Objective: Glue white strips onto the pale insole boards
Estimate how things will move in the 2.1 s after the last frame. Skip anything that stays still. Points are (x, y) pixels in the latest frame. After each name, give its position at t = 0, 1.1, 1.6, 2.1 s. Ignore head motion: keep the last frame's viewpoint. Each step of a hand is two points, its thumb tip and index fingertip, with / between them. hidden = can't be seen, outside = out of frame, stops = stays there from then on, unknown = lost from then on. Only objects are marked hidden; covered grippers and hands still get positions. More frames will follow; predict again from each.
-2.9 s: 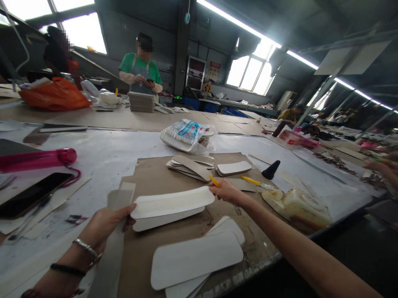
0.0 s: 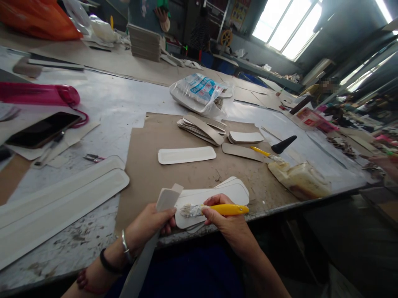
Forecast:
yellow glue brush: (216, 210) (260, 205) (241, 224) (230, 234)
bunch of white strips: (159, 217) (165, 205) stops
pale insole board: (208, 199) (205, 208) stops
right hand: (204, 207)/(207, 206) (251, 199)/(251, 197) (236, 216)/(233, 207) (225, 226)/(222, 218)

